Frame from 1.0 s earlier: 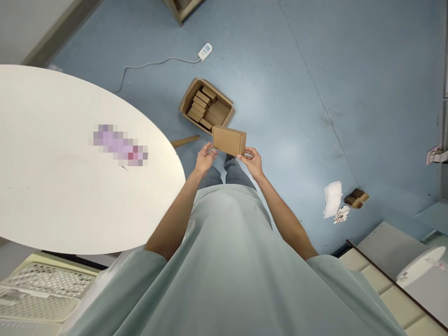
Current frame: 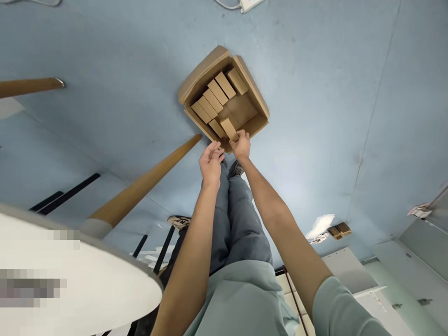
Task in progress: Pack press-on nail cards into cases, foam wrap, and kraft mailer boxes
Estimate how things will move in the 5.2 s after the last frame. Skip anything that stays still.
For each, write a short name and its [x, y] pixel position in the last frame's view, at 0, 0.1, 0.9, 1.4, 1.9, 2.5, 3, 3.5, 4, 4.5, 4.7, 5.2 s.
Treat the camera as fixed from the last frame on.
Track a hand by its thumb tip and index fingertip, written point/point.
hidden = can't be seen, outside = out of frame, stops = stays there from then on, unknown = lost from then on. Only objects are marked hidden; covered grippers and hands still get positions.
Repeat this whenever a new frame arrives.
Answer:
small kraft mailer box: [229, 129] [227, 128] [218, 123] [225, 124] stops
left hand: [220, 146]/[217, 140] [217, 143]/[215, 137] [216, 138]/[216, 133] [220, 143]/[219, 138] [227, 173]/[226, 161] [240, 294]/[241, 255] outside outside outside unknown
right hand: [229, 138]/[234, 132] [226, 135]/[232, 131] [217, 129]/[221, 126] [228, 142]/[227, 132] [241, 158]/[246, 146] [307, 278]/[298, 229] outside/[336, 302] outside outside unknown

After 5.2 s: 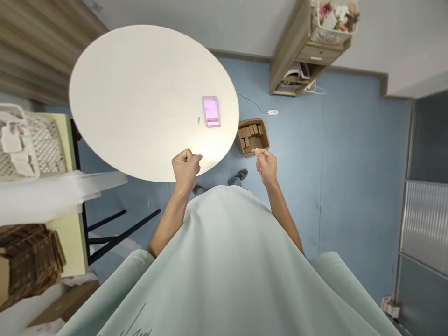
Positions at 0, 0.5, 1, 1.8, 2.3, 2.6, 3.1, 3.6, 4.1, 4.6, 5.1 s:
press-on nail card: hidden hidden outside outside outside outside outside [154, 167] [179, 166] [183, 176] [182, 178]
left hand: [203, 157]/[183, 165] [72, 212]/[55, 225] outside outside outside outside [12, 181]/[45, 162] [171, 160]/[178, 160] [192, 159]/[198, 158] [196, 167]/[209, 164] [196, 170]/[214, 163]
right hand: [256, 146]/[251, 153] [96, 170]/[124, 172] outside/[26, 169] [26, 133]/[31, 132] outside outside [1, 177]/[52, 154] [178, 169]/[175, 170] [191, 174]/[196, 179] [197, 181]/[199, 182] [189, 179]/[199, 181]

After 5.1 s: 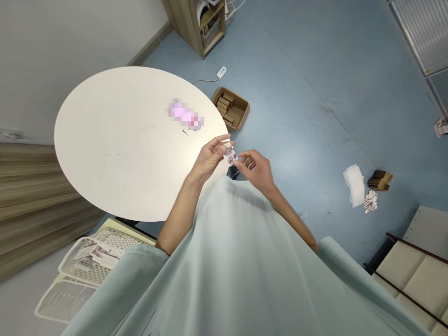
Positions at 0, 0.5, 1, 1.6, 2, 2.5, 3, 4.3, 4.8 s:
press-on nail card: [230, 154] [239, 149] [237, 153] [230, 150] [231, 148] [231, 150] [234, 153] stops
left hand: [229, 146]/[231, 137] [233, 144]/[227, 136] [230, 148]/[237, 136] [234, 148]/[224, 132] [223, 148]/[215, 136] [221, 145]/[222, 148] [232, 161]/[218, 155] [231, 151]/[222, 140] [230, 152]/[225, 144]
right hand: [231, 160]/[236, 158] [246, 149]/[248, 157] [245, 153]/[244, 158] [227, 158]/[233, 161] [236, 151]/[240, 154] [239, 150]/[239, 149] [239, 149]/[240, 145] [242, 161]/[243, 159] [240, 153]/[240, 149]

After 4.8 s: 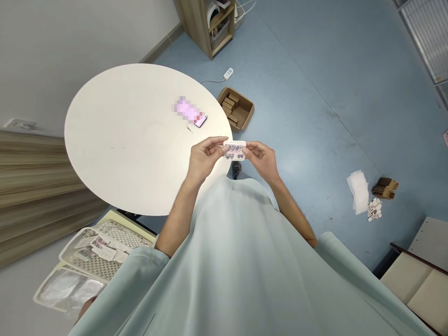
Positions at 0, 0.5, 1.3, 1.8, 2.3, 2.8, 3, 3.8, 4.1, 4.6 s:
press-on nail card: [235, 150] [235, 151] [234, 145] [235, 145] [233, 147] [233, 146] [228, 146] [188, 192] [184, 199] [180, 203]
left hand: [232, 147]/[227, 139] [231, 149]/[226, 142] [230, 142]/[225, 145] [232, 150]/[227, 139] [233, 155]/[226, 137] [234, 154]/[226, 136] [230, 155]/[219, 138] [184, 203]/[179, 201] [181, 211]/[176, 207] [152, 242]/[146, 237]
right hand: [242, 149]/[242, 146] [241, 146]/[241, 147] [240, 145]/[239, 144] [239, 140]/[239, 142] [236, 141]/[236, 138] [232, 149]/[234, 137] [230, 150]/[229, 137] [190, 194]/[185, 189] [189, 200]/[184, 195] [161, 223]/[158, 217]

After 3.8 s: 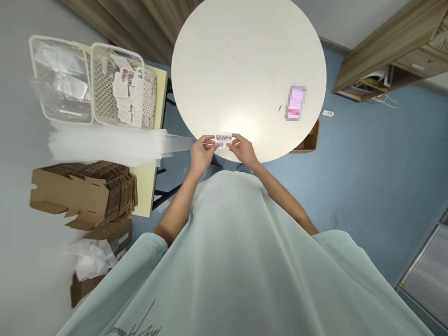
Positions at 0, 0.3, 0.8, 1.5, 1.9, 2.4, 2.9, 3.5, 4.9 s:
press-on nail card: [224, 140] [212, 138] [206, 139] stops
clear hinged plastic case: hidden hidden hidden [72, 89] [71, 88] [118, 90] [220, 137] [270, 150] [280, 184]
left hand: [217, 144]/[215, 138] [202, 143]/[202, 135] [160, 131]/[161, 123] [48, 97]/[44, 96] [42, 98]/[38, 96] [115, 101]/[125, 80] [220, 150]/[229, 125] [275, 155]/[276, 145] [276, 186]/[286, 180]
right hand: [227, 144]/[228, 137] [216, 144]/[217, 136] [183, 130]/[186, 124] [60, 97]/[71, 84] [52, 87]/[73, 82] [102, 104]/[128, 88] [209, 149]/[225, 134] [258, 161]/[271, 135] [273, 191]/[281, 175]

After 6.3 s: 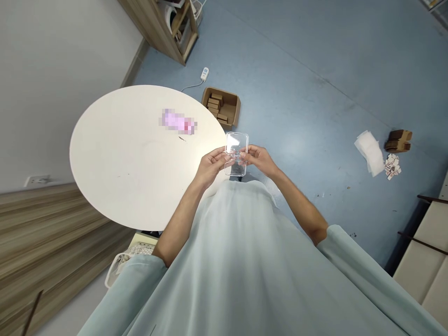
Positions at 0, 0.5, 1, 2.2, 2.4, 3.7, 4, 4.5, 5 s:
clear hinged plastic case: [237, 154] [234, 157] [233, 160] [235, 165] [238, 162] [224, 152] [221, 160] [226, 159] [229, 161]
left hand: [233, 156]/[231, 149] [229, 156]/[228, 152] [229, 161]/[228, 158] [226, 153]/[234, 148] [231, 154]/[229, 151] [220, 148]/[216, 135] [211, 153]/[221, 141] [218, 147]/[220, 142] [224, 151]/[223, 143]
right hand: [239, 154]/[240, 154] [237, 161]/[238, 155] [236, 163]/[238, 159] [235, 161]/[236, 171] [233, 166]/[233, 171] [224, 171]/[234, 172] [233, 156]/[237, 157] [230, 168]/[236, 166] [232, 166]/[235, 159]

